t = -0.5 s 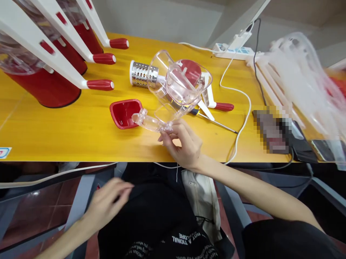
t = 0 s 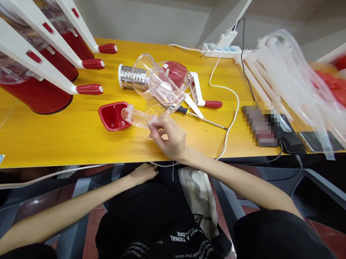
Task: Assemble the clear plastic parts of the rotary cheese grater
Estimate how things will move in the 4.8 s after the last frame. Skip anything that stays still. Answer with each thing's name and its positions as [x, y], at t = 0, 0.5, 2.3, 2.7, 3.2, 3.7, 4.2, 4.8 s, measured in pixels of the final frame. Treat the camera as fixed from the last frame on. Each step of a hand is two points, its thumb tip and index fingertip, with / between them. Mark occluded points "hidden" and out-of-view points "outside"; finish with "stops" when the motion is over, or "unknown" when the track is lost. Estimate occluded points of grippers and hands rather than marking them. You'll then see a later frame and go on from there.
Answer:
red plastic food pusher: [114, 116] [114, 116] [114, 116] [122, 124] [148, 134] [151, 139] [123, 113] [109, 104]
small clear plastic mounting plate: [141, 119] [138, 121] [148, 121] [151, 120] [162, 136] [167, 137] [192, 115] [183, 47]
clear plastic grater housing: [161, 85] [161, 85] [161, 85] [161, 85] [161, 85] [161, 85] [161, 85] [168, 91]
left hand: [158, 175]/[159, 167] [161, 176]/[161, 168] [104, 238]/[97, 209] [129, 136]/[117, 112] [153, 146]/[150, 123] [153, 148]/[153, 126] [130, 123]/[118, 101] [190, 100]/[164, 26]
right hand: [151, 133]/[157, 120] [149, 136]/[154, 123] [157, 137]/[159, 126] [156, 139]/[163, 124] [182, 141]/[186, 123] [184, 137]/[187, 121] [197, 130]/[192, 119] [213, 13]/[188, 64]

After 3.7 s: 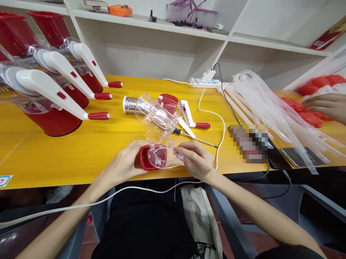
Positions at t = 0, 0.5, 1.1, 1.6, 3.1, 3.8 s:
red plastic food pusher: [150, 158] [126, 135] [118, 130] [118, 130] [118, 130] [125, 131]
small clear plastic mounting plate: [164, 156] [184, 137] [173, 92] [166, 105] [160, 111] [156, 113]
clear plastic grater housing: [158, 117] [158, 117] [165, 118] [164, 118] [159, 119] [154, 118]
left hand: [152, 166]/[152, 146] [132, 144]/[122, 125] [181, 126]/[159, 81] [176, 115]/[163, 96] [138, 140]/[124, 111] [133, 141]/[125, 121]
right hand: [178, 155]/[180, 142] [188, 150]/[185, 140] [189, 78]/[178, 100] [167, 94]/[177, 108] [163, 133]/[157, 100] [156, 134]/[158, 109]

